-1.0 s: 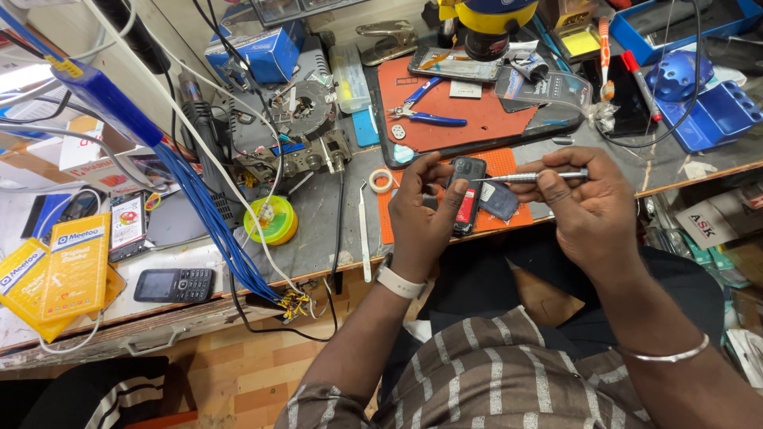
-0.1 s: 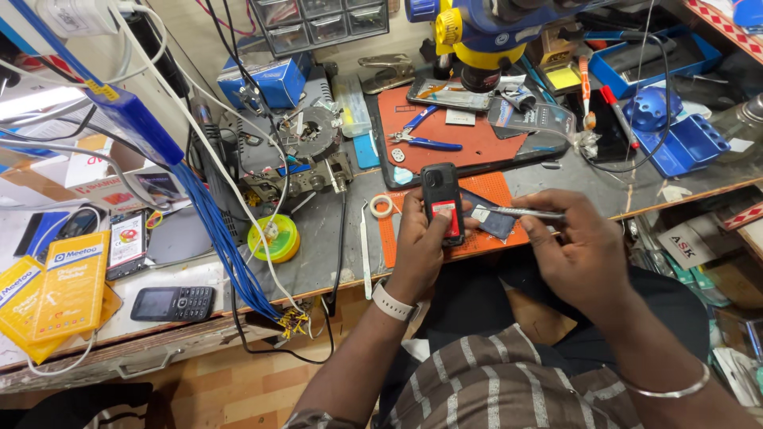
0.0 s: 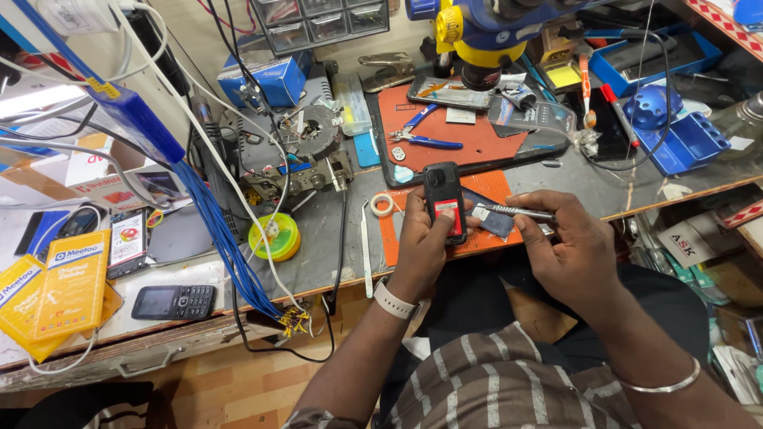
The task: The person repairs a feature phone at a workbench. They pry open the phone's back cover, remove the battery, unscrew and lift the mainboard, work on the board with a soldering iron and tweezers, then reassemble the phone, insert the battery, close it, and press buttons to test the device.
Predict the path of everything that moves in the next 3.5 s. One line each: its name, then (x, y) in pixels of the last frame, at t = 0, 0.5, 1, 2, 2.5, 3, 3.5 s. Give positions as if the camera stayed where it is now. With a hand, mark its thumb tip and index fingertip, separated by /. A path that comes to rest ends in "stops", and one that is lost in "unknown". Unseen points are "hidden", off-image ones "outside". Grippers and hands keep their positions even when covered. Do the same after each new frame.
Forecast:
silver precision screwdriver: (516, 211) (507, 213) (494, 210) (495, 205) (500, 205) (504, 175) (352, 115)
left hand: (448, 208)/(444, 189) (451, 210)/(444, 186) (451, 216)/(442, 187) (450, 212)/(441, 185) (455, 208)/(448, 178) (456, 200)/(446, 182) (471, 202)/(461, 184)
right hand: (519, 219)/(525, 199) (506, 220)/(511, 201) (487, 218)/(499, 196) (484, 213)/(503, 187) (486, 210)/(509, 180) (487, 184)/(507, 160) (352, 118)/(355, 95)

